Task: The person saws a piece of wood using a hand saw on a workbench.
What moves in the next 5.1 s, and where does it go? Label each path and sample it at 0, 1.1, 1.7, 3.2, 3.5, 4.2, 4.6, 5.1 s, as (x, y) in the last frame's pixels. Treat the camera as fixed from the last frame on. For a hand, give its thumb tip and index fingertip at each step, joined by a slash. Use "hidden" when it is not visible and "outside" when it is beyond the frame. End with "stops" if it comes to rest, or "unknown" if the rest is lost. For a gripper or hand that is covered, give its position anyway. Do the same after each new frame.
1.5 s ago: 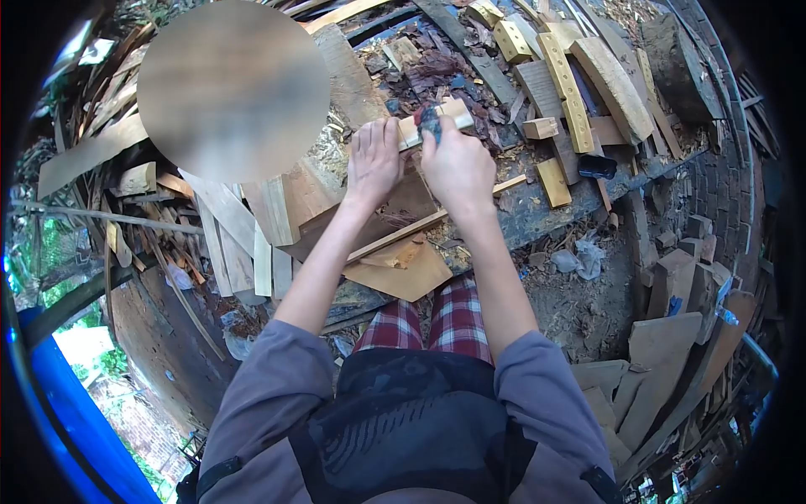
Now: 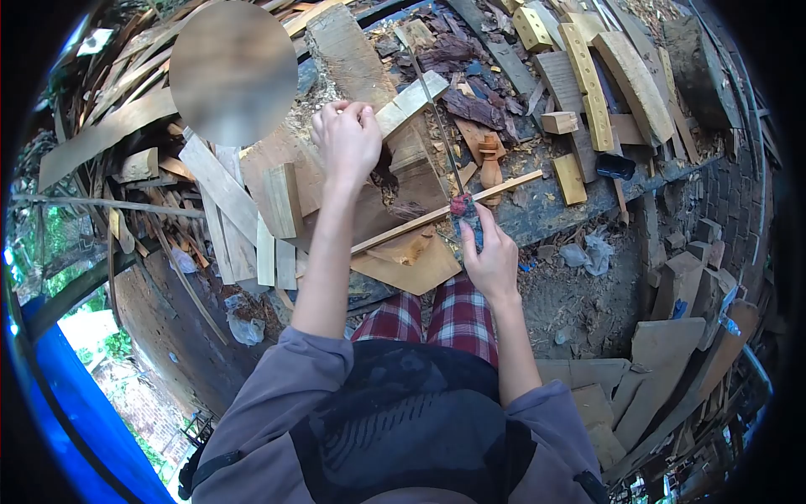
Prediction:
hand saw with cloth-wrapped handle: (455, 174) (443, 172) (420, 139) (424, 133) (432, 127) (421, 133) (419, 145) (421, 157)
pale curved wood block: (390, 116) (397, 114) (393, 121) (389, 104) (391, 98) (389, 101) (384, 109) (385, 108)
left hand: (370, 110)/(366, 108) (370, 95)/(362, 97) (371, 95)/(361, 95) (359, 59)/(352, 62) (355, 64)/(348, 69) (349, 66)/(351, 71) (351, 74)/(349, 79) (354, 71)/(348, 78)
right hand: (465, 225)/(475, 204) (456, 218)/(467, 193) (432, 178)/(447, 172) (429, 171)/(438, 165) (432, 169)/(442, 165) (421, 175)/(434, 171) (418, 188)/(436, 179) (420, 201)/(436, 191)

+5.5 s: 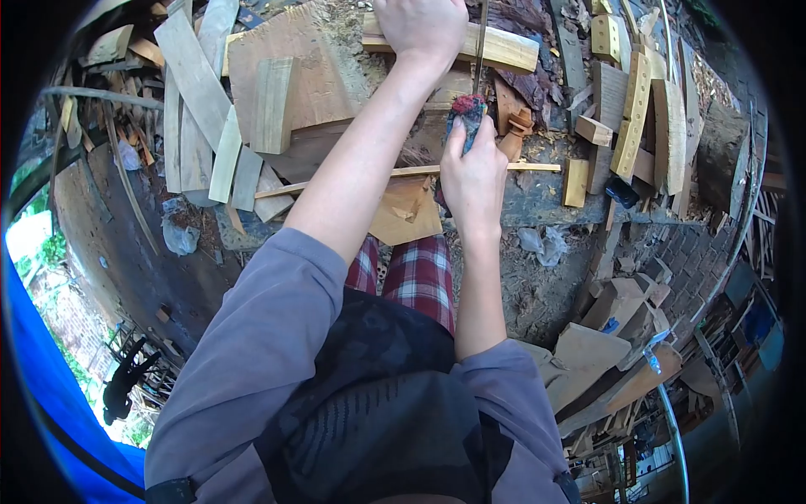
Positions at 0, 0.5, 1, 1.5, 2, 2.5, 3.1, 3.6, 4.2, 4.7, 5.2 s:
hand saw with cloth-wrapped handle: (476, 83) (474, 87) (478, 93) (479, 96) (480, 90) (481, 95) (482, 69) (477, 109) (472, 148) (477, 172) (475, 149)
right hand: (460, 125)/(472, 132) (455, 132)/(466, 135) (463, 138)/(472, 136) (465, 140)/(476, 140) (466, 132)/(476, 135) (466, 141)/(475, 138) (466, 112)/(477, 112) (457, 151)/(470, 143) (452, 196)/(466, 188) (459, 224)/(476, 210) (457, 197)/(469, 190)

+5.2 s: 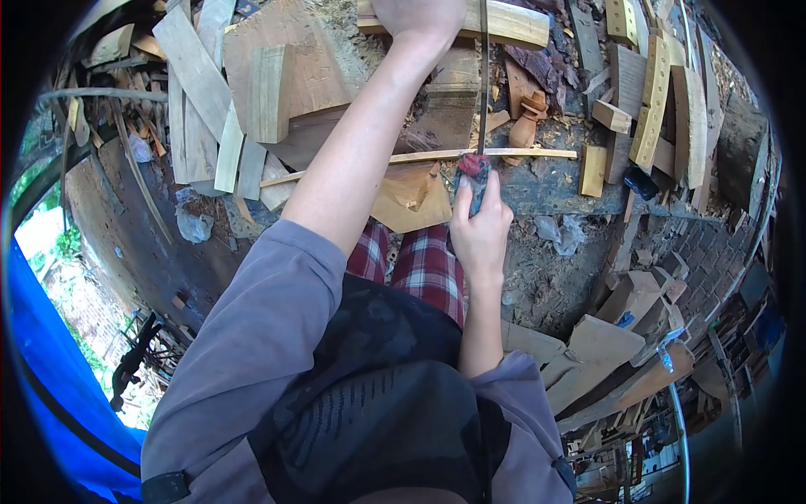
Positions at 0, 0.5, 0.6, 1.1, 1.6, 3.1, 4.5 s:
hand saw with cloth-wrapped handle: (482, 134) (481, 48) (481, 50) (484, 48) (481, 65) (503, 136) (491, 132)
pale curved wood block: (453, 18) (456, 22) (458, 25) (458, 22) (461, 22) (461, 45) (470, 58)
left hand: outside outside outside outside outside (444, 34)/(426, 25) (454, 20)/outside
right hand: (463, 184)/(476, 177) (464, 89)/(477, 91) (461, 95)/(475, 100) (462, 101)/(473, 105) (456, 114)/(469, 111) (481, 187)/(494, 176) (474, 188)/(490, 186)

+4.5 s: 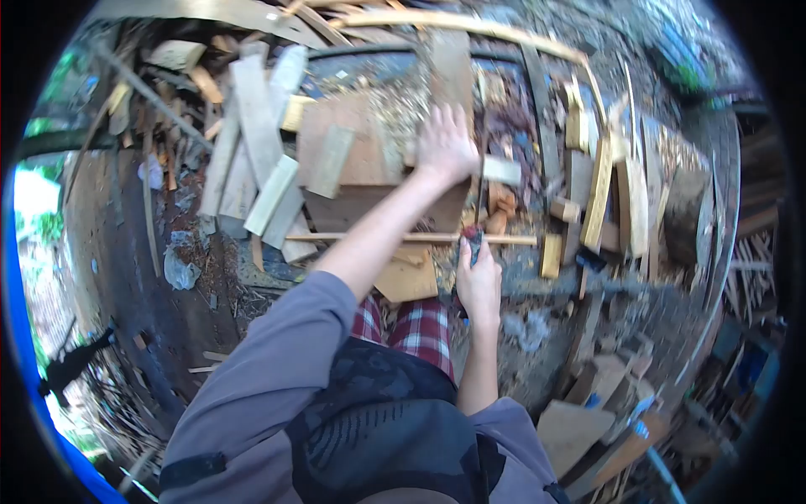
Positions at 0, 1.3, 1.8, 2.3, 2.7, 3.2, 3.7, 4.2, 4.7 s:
hand saw with cloth-wrapped handle: (479, 212) hidden (532, 285) (585, 313) (650, 327) (647, 309) (643, 290) (639, 272) (604, 232)
pale curved wood block: (469, 165) (440, 168) (459, 163) (464, 156) (532, 222) (631, 313) (630, 293) (634, 306) (594, 286)
long-handled curved machete: (711, 224) (711, 224) (711, 224) (711, 224) (711, 224) (711, 224) (711, 224) (707, 229) (582, 137)
left hand: (464, 139)/(452, 106) (299, 242)/(286, 218) (436, 189)/(436, 124) (444, 175)/(430, 163) (530, 237)/(507, 222) (624, 316)/(618, 315) (629, 300)/(620, 296) (633, 318)/(622, 307) (593, 302)/(581, 287)
right hand: (466, 246)/(475, 250) (456, 233)/(472, 218) (504, 310)/(516, 305) (576, 336)/(579, 332) (632, 350)/(635, 341) (603, 330)/(617, 308) (701, 288)/(716, 286) (698, 286)/(697, 288) (617, 270)/(610, 266)

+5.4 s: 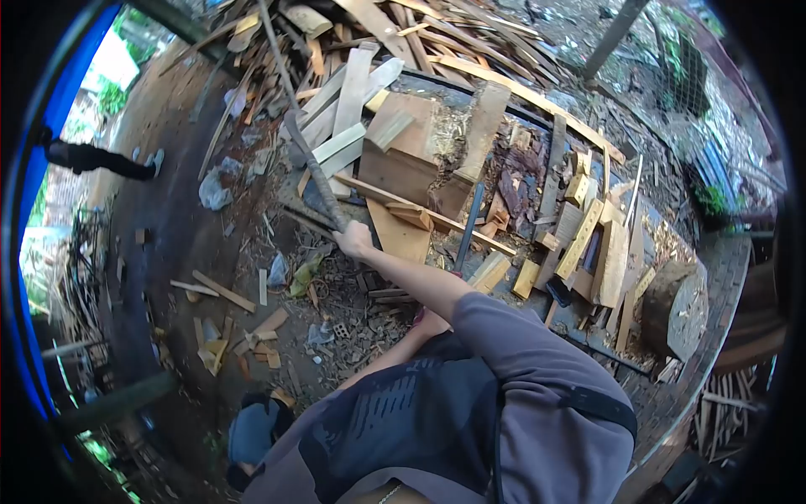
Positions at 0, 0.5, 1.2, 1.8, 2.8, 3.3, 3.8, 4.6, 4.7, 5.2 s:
hand saw with cloth-wrapped handle: (462, 252) (439, 253) (321, 204) (355, 213) (472, 138) (474, 197) (472, 260) (444, 195) (446, 193) (459, 186)
pale curved wood block: (479, 283) (455, 290) (327, 231) (353, 248) (475, 172) (479, 259) (452, 284) (453, 155) (461, 158) (476, 162)
long-handled curved machete: (316, 174) (319, 209) (226, 187) hidden hidden hidden hidden hidden hidden hidden
left hand: (465, 310)/(461, 288) (443, 306)/(442, 295) (300, 254)/(301, 247) (338, 259)/(343, 254) (471, 177)/(459, 167) (469, 256)/(474, 262) (440, 282)/(453, 278) (438, 157)/(448, 142) (448, 158)/(457, 144) (467, 165)/(470, 150)
right hand: (331, 233)/(348, 234) (356, 264)/(371, 262) (219, 209)/(229, 210) (247, 217)/(255, 208) (475, 334)/(469, 336) (498, 275)/(481, 252) (457, 278)/(450, 262) (426, 211)/(438, 215) (427, 206)/(438, 211) (442, 200)/(452, 205)

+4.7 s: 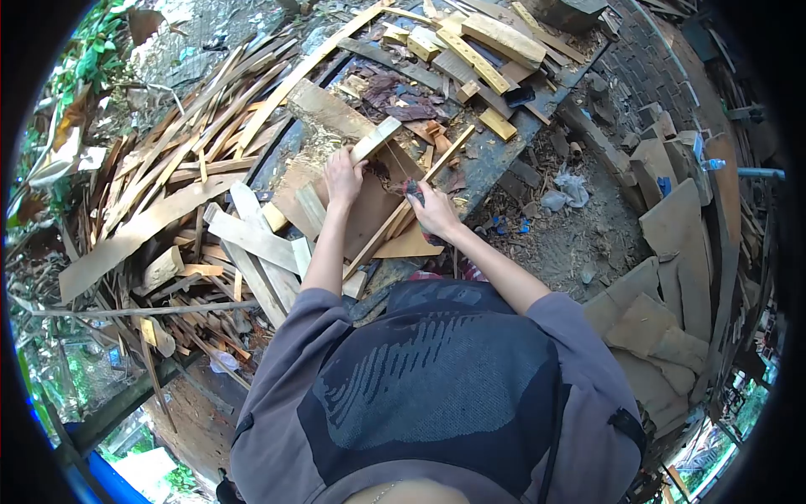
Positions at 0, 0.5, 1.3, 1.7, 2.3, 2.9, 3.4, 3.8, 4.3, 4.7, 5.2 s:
hand saw with cloth-wrapped handle: (402, 173) (398, 157) (554, 95) (656, 75) (617, 10) (612, 14) stops
pale curved wood block: (366, 147) (374, 135) (488, 61) (592, 22) outside (586, 3) stops
left hand: (362, 161)/(351, 147) (374, 144)/(358, 136) (491, 68)/(474, 64) (593, 30)/(581, 19) outside outside stops
right hand: (411, 196)/(417, 187) (409, 179)/(414, 170) (570, 120)/(564, 110) (659, 91)/(655, 89) (623, 20)/(621, 23) stops

